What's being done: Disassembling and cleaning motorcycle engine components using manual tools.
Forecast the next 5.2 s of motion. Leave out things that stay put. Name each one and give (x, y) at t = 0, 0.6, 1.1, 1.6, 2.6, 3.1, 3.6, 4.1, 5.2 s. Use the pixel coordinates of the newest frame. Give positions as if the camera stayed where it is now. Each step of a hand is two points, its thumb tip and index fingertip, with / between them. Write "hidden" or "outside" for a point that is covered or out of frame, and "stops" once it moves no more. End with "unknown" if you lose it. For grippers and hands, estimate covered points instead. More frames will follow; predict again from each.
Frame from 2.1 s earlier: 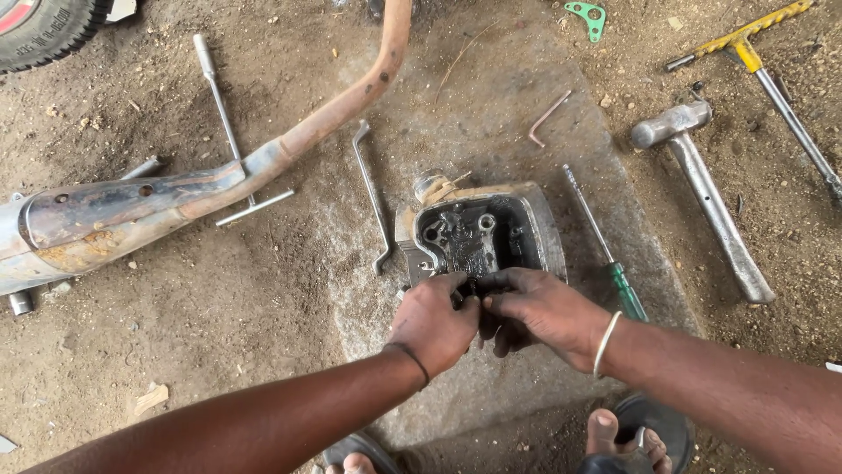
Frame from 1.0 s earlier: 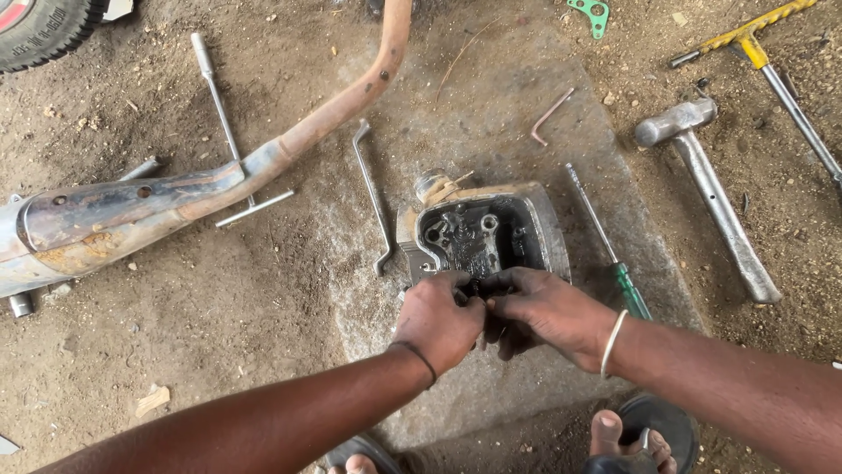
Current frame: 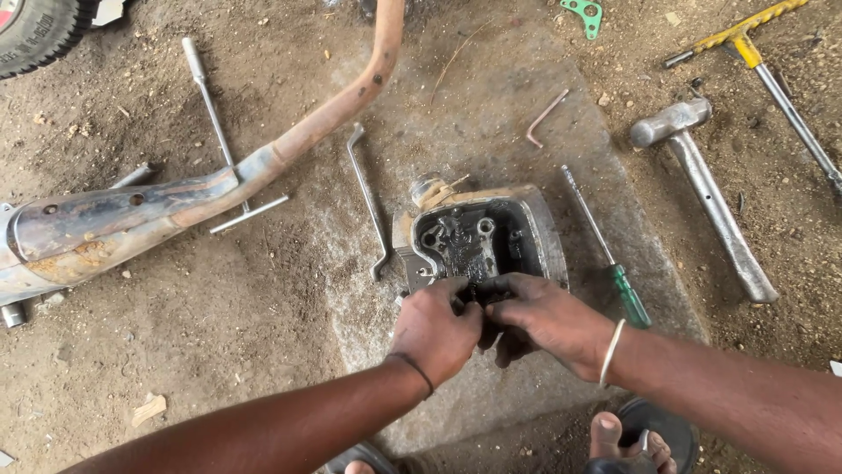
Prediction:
left hand: (470, 308)/(472, 296) (474, 307)/(467, 287) (473, 307)/(466, 287) (471, 306)/(464, 283) (474, 301)/(477, 295) (474, 304)/(480, 293) (472, 310)/(466, 305) (473, 304)/(470, 283) (454, 309)/(451, 298)
right hand: (485, 314)/(481, 300) (486, 311)/(482, 300) (486, 313)/(481, 301) (485, 311)/(478, 298) (487, 312)/(479, 288) (483, 313)/(483, 291) (486, 311)/(480, 295) (490, 318)/(482, 298) (625, 292)/(641, 257)

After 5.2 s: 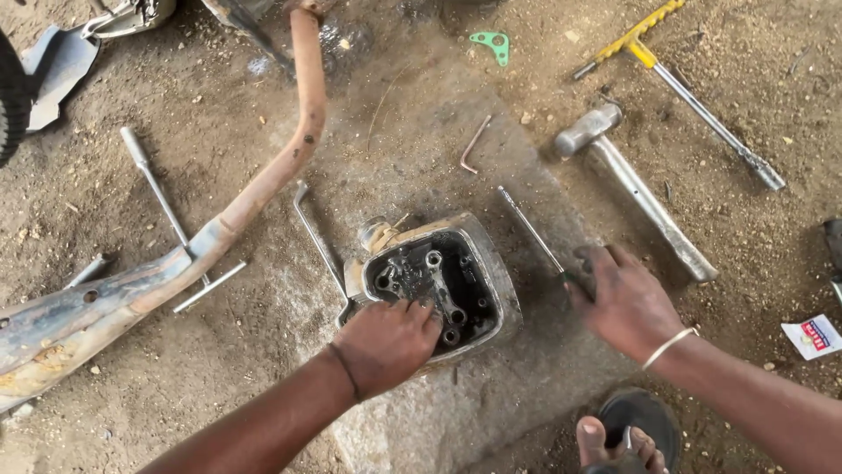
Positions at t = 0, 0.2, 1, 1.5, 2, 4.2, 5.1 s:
motorcycle cylinder head: (432, 290) (432, 290) (432, 290) (432, 290) (432, 290) (461, 272) (410, 281)
green-handled screwdriver: (558, 265) (560, 268) (563, 307) (546, 321) (548, 317) hidden (520, 296)
left hand: (415, 342)/(413, 332) (421, 341)/(418, 323) (413, 343)/(412, 315) (428, 340)/(418, 310) (437, 340)/(420, 310) (459, 334)/(452, 313) (322, 261)/(321, 284)
right hand: (570, 294)/(580, 258) (572, 291)/(582, 267) (605, 333)/(571, 301) (584, 345)/(566, 325) (581, 341)/(575, 311) outside (438, 284)/(481, 227)

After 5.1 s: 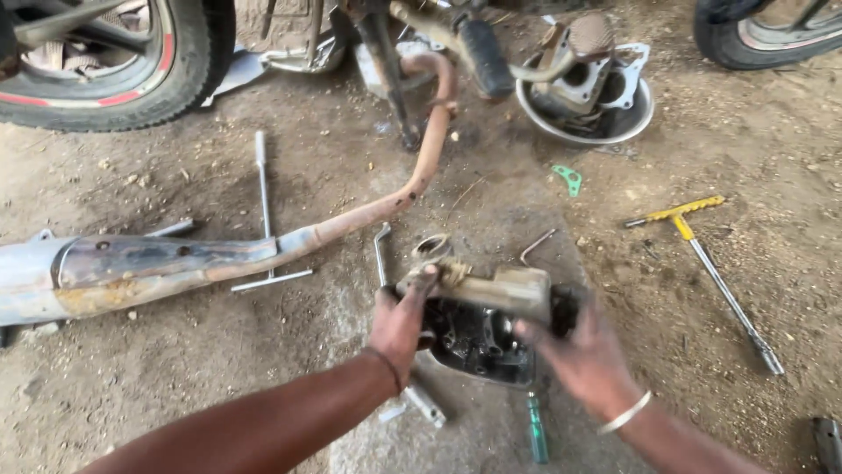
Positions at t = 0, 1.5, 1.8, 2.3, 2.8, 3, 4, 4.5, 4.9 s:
motorcycle cylinder head: (484, 320) (473, 394) (477, 399) (469, 386) (476, 382) (474, 381) (556, 409) (546, 302) (546, 268)
engine valve: hidden hidden hidden (640, 270) (556, 251) stops
left hand: (425, 277)/(399, 296) (433, 352)/(433, 385) (433, 354)/(428, 383) (418, 345)/(418, 383) (438, 340)/(431, 383) (444, 351)/(443, 380) (495, 423)/(498, 378) (486, 368)/(484, 252) (542, 317)/(536, 248)
right hand: (516, 327)/(553, 301) (498, 377)/(482, 343) (510, 364)/(501, 348) (622, 282)/(620, 277) (588, 341)/(592, 340) (565, 373)/(571, 380) (623, 453)/(600, 364) (565, 350)/(580, 258) (558, 315)/(557, 225)

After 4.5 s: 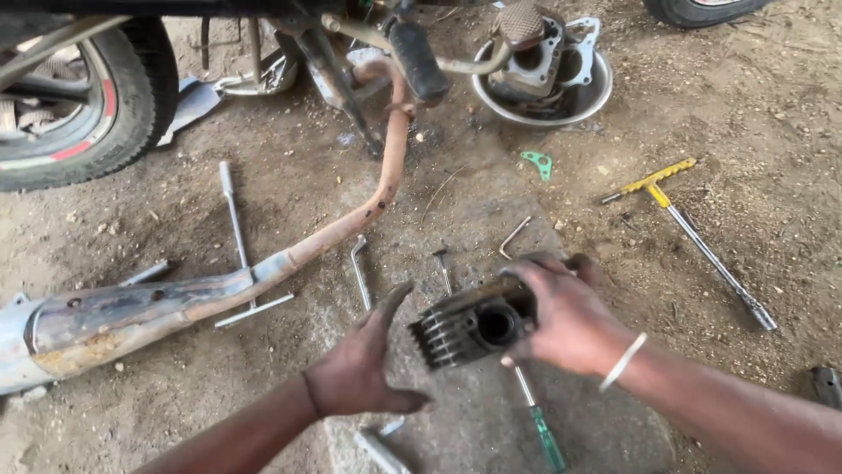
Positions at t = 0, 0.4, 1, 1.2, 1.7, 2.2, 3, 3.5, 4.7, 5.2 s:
motorcycle cylinder head: (484, 323) (476, 290) (432, 295) (429, 295) (428, 291) (388, 318) (412, 413) (449, 438) (453, 410) (450, 412)
engine valve: hidden hidden hidden hidden hidden (520, 323) (471, 298) stops
left hand: (431, 404)/(411, 285) (471, 342)/(460, 272) (426, 333)/(397, 262) (419, 330)/(387, 263) (423, 326)/(377, 261) (364, 357)/(336, 285) (354, 442)/(363, 383) (403, 453)/(422, 385) (422, 365)/(422, 363) (420, 362)/(418, 367)
right hand: (505, 370)/(507, 273) (492, 337)/(478, 246) (470, 344)/(469, 301) (449, 381)/(461, 330) (506, 388)/(510, 350) (509, 331)/(519, 324) (504, 450)/(491, 363) outside/(483, 391) (499, 408)/(504, 396) (496, 413)/(505, 411)

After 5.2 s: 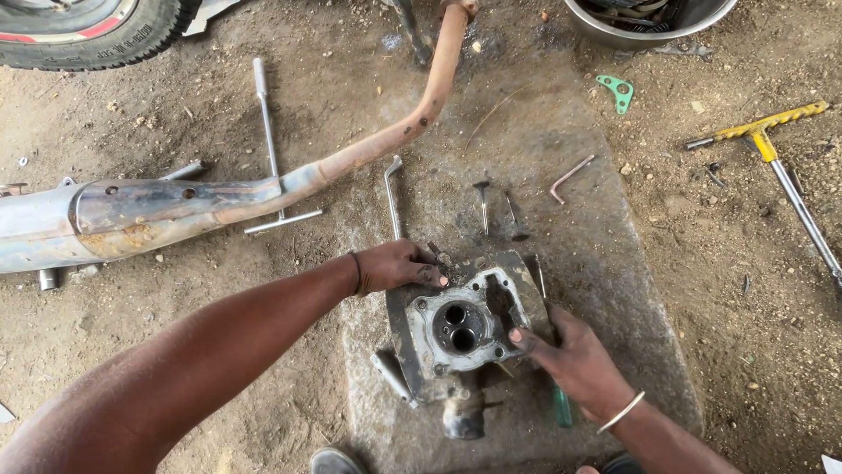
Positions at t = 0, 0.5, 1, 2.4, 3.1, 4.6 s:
motorcycle cylinder head: (467, 329) (477, 324) (492, 321) (474, 342) (462, 310) (463, 310)
left hand: (443, 275)/(441, 281) (456, 285)/(457, 270) (443, 392)/(466, 334) (403, 374)/(442, 297) (382, 277)/(407, 246) (447, 312)/(426, 284)
right hand: (516, 339)/(525, 338) (519, 337)/(538, 295) (518, 364)/(560, 321) (524, 422)/(509, 385) (591, 374)/(604, 353) (489, 279)/(498, 278)

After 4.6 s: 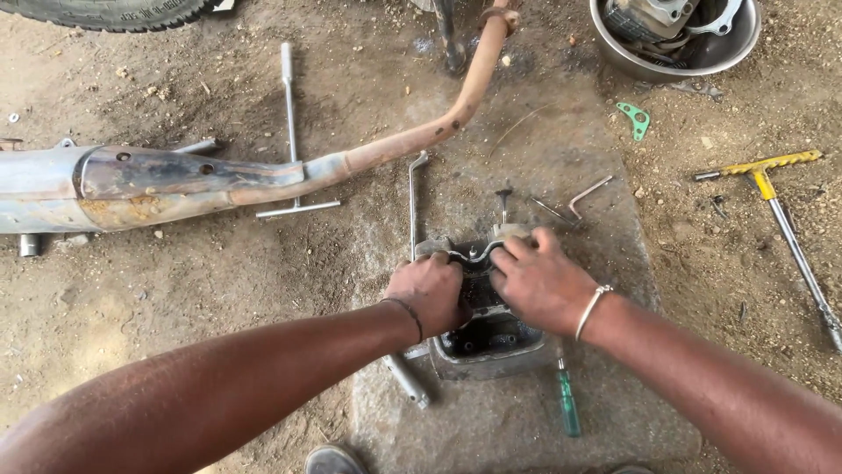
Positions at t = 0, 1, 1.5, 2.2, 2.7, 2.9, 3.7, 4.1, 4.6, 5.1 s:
left hand: (467, 314)/(446, 286) (473, 316)/(448, 294) (465, 308)/(447, 293) (467, 316)/(441, 287) (449, 310)/(434, 295) (445, 303)/(429, 303) (441, 316)/(432, 296) (443, 313)/(433, 287) (477, 324)/(497, 374) (415, 297)/(385, 294)
right hand: (510, 286)/(517, 286) (513, 309)/(501, 270) (522, 286)/(517, 247) (546, 333)/(545, 308) (515, 349)/(516, 310) (511, 345)/(515, 307) (510, 346)/(514, 307) (506, 349)/(515, 306) (514, 393)/(523, 344) (549, 405)/(569, 378)

